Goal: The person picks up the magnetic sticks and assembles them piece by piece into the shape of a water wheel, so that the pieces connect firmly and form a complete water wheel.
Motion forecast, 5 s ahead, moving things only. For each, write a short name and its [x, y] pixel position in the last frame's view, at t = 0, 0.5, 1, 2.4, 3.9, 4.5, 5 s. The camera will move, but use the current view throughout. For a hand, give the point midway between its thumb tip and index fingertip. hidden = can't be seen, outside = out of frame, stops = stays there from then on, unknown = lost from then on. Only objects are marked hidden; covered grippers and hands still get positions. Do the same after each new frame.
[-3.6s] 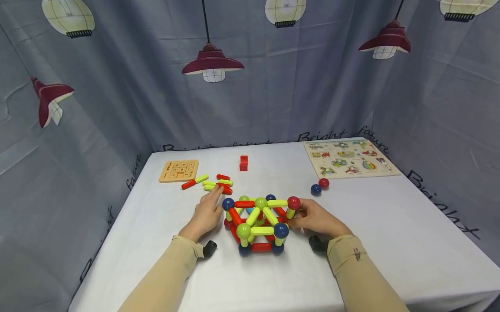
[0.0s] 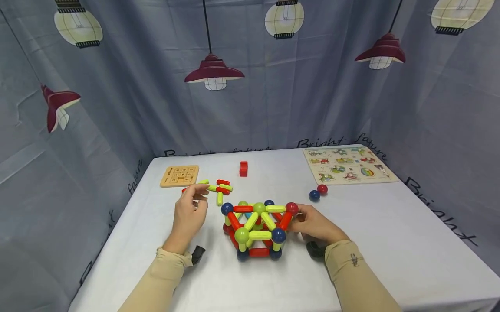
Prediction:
magnetic water wheel structure: [259, 230] [257, 230] [257, 230] [257, 224] [258, 207] [257, 210] [257, 212]
red magnetic stick: [286, 221] [285, 221] [285, 220] [283, 216] [284, 220] [283, 230] [282, 234]
left hand: [214, 195] [234, 223] [233, 225] [238, 221] [234, 199] stops
right hand: [289, 222] [289, 220] [288, 222] [280, 217] [285, 196] [281, 195] [280, 199]

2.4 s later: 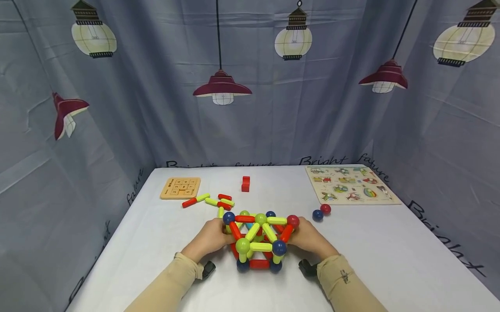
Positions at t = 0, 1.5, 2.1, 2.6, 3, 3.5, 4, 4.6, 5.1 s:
magnetic water wheel structure: [260, 241] [262, 224] [261, 227] stops
red magnetic stick: [287, 234] [287, 238] [287, 250] stops
lime green magnetic stick: [221, 212] [221, 212] [221, 212] [221, 212] [221, 212] [220, 219] [219, 225] [237, 232] [237, 235]
left hand: [241, 238] [237, 214] [242, 212] [241, 214] [227, 214] [229, 223] [225, 227] [245, 234] [229, 209]
right hand: [284, 235] [289, 213] [286, 212] [285, 217] [292, 222] [300, 219] [300, 215] stops

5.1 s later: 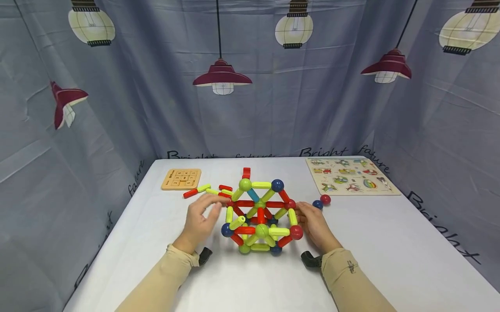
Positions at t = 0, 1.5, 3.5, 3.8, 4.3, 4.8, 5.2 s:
lime green magnetic stick: [213, 192] [214, 188] [256, 227] stops
blue magnetic ball: [318, 205] [318, 205] [316, 205] [307, 212] [302, 205] [275, 211] [247, 218]
left hand: [229, 199] [223, 188] [236, 200] stops
right hand: [300, 205] [298, 205] [325, 200] [309, 211] [304, 203] unknown

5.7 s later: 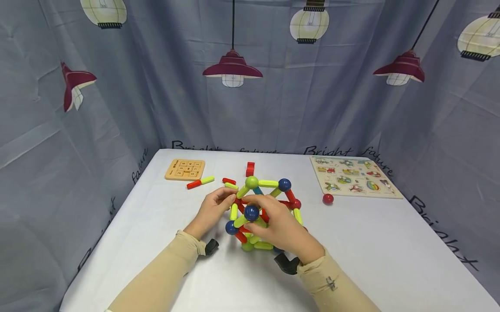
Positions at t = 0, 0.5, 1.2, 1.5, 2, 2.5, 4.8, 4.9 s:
red magnetic stick: hidden [227, 197] [237, 178] [270, 219] [274, 222] [278, 226] stops
left hand: [241, 194] [228, 195] [243, 184] [275, 217] [289, 230] [235, 179] [241, 195] [240, 195]
right hand: [252, 213] [314, 190] [303, 200] stops

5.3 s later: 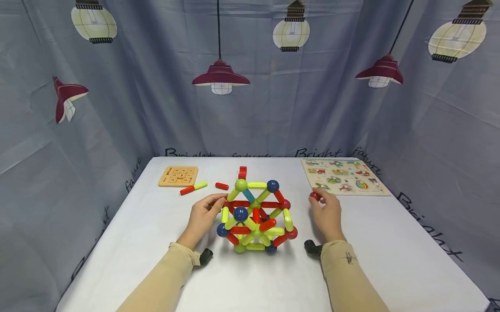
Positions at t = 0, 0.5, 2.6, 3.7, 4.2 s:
red magnetic ball: [315, 197] [283, 218] stops
red magnetic stick: [187, 190] [187, 190] [187, 190] [196, 196] [216, 180]
left hand: [231, 198] [231, 197] [223, 194] [201, 198] [223, 186]
right hand: [317, 193] [288, 216] [291, 201] stops

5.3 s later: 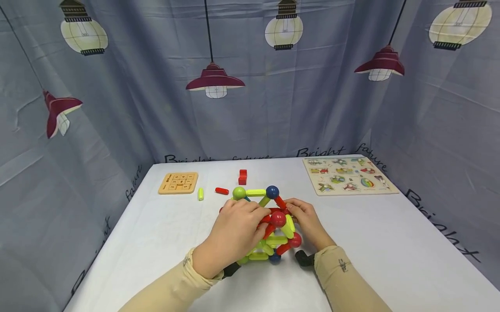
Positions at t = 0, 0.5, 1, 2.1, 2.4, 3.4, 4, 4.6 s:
lime green magnetic stick: [201, 194] [201, 194] hidden [228, 206] [234, 205] [240, 211] stops
left hand: [273, 222] [283, 226] [212, 178] [230, 210] [239, 209] [244, 214] [227, 192] [230, 191]

